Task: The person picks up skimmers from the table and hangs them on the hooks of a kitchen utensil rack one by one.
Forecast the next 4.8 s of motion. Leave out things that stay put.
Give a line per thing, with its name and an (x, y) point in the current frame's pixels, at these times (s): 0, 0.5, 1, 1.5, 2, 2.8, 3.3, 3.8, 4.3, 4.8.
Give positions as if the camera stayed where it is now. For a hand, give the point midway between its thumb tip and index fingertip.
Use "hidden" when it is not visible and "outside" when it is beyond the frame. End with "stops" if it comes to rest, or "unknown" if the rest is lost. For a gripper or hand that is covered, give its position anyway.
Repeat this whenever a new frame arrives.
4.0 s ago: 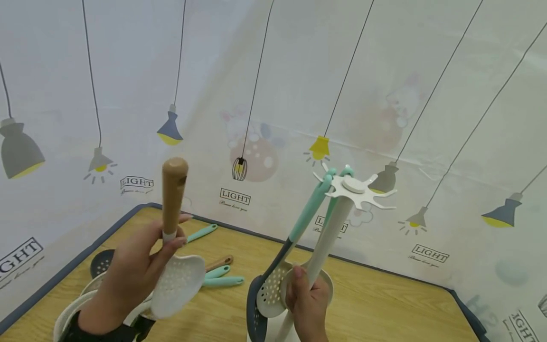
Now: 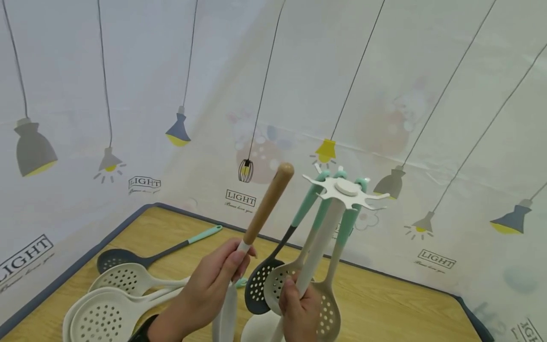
white skimmer with wooden handle: (243, 250) (252, 246) (257, 246) (263, 247) (270, 250) stops
left hand: (250, 251) (261, 247) (266, 246) (272, 248) (277, 251) (279, 253) (275, 259) (255, 254) (230, 260) (213, 276)

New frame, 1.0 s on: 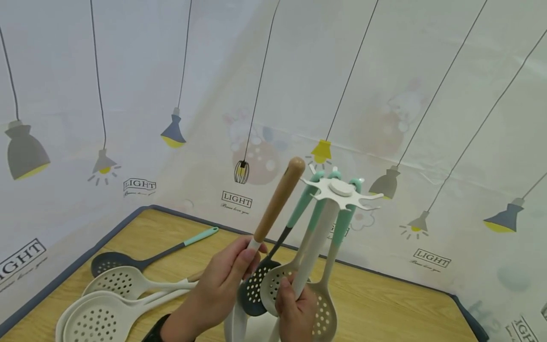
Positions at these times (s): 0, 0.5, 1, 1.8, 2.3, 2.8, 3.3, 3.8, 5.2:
white skimmer with wooden handle: (253, 247) (259, 249) (265, 251) stops
cream skimmer with mint handle: (161, 285) (161, 285) (161, 285) (161, 285) (161, 285) (161, 285) (161, 285) (161, 285) (186, 282)
left hand: (261, 247) (267, 249) (273, 252) (275, 254) (271, 260) (251, 256) (226, 262) (209, 278) (198, 279)
right hand: (282, 278) (282, 278) (282, 278) (282, 278) (281, 277) (281, 280) (281, 281) (279, 284) (295, 290)

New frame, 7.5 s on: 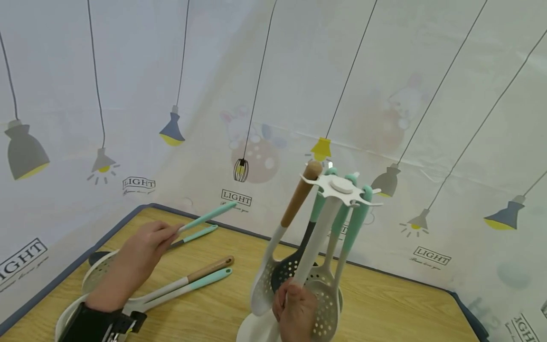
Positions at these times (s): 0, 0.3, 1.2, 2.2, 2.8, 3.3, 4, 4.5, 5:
cream skimmer with mint handle: (167, 237) (166, 229) (175, 228) (212, 245) (243, 246) (251, 247) (261, 252) (269, 258) (270, 256)
left hand: (187, 230) (184, 223) (188, 217) (226, 235) (255, 235) (260, 238) (270, 245) (266, 263) (232, 278)

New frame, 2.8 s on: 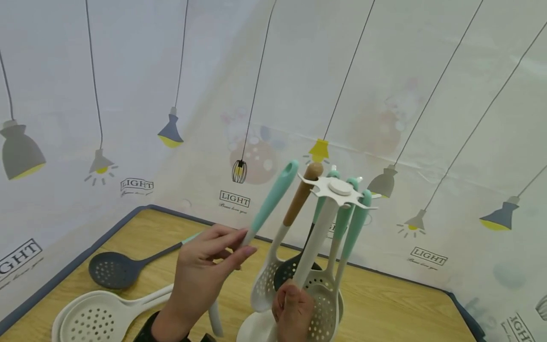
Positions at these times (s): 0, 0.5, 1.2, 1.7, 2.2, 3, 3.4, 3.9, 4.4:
cream skimmer with mint handle: (241, 246) (250, 248) (260, 253) (267, 258) stops
white skimmer with mint handle: (150, 305) (150, 305) (150, 305) (150, 305) (150, 305) (150, 305) (150, 305) (164, 296) (160, 292)
left hand: (253, 236) (258, 239) (268, 246) (264, 264) (231, 278) (193, 286) (180, 293) (177, 293) (177, 288)

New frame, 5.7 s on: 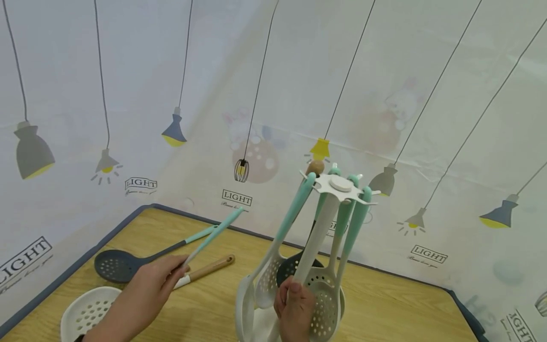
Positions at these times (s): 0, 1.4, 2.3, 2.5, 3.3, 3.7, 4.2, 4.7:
white skimmer with mint handle: (173, 273) (180, 256) (197, 260) (200, 264) (232, 270) (246, 269) (252, 271) (254, 272)
left hand: (197, 262) (202, 246) (213, 246) (218, 249) (246, 258) (258, 260) (262, 260) (265, 261)

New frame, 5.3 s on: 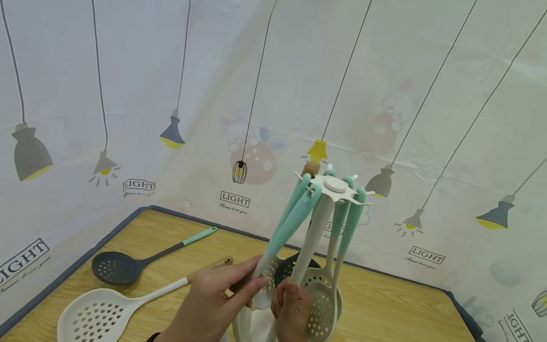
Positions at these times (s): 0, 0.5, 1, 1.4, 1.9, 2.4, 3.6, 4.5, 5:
white skimmer with mint handle: (256, 274) (267, 279) stops
dark skimmer with mint handle: (154, 256) (154, 256) (154, 256) (154, 256) (154, 256) (154, 256) (159, 256) (162, 255) (169, 241)
left hand: (267, 265) (273, 278) (264, 268) (235, 242) (202, 242) (190, 248) (177, 246) (178, 243) (185, 233)

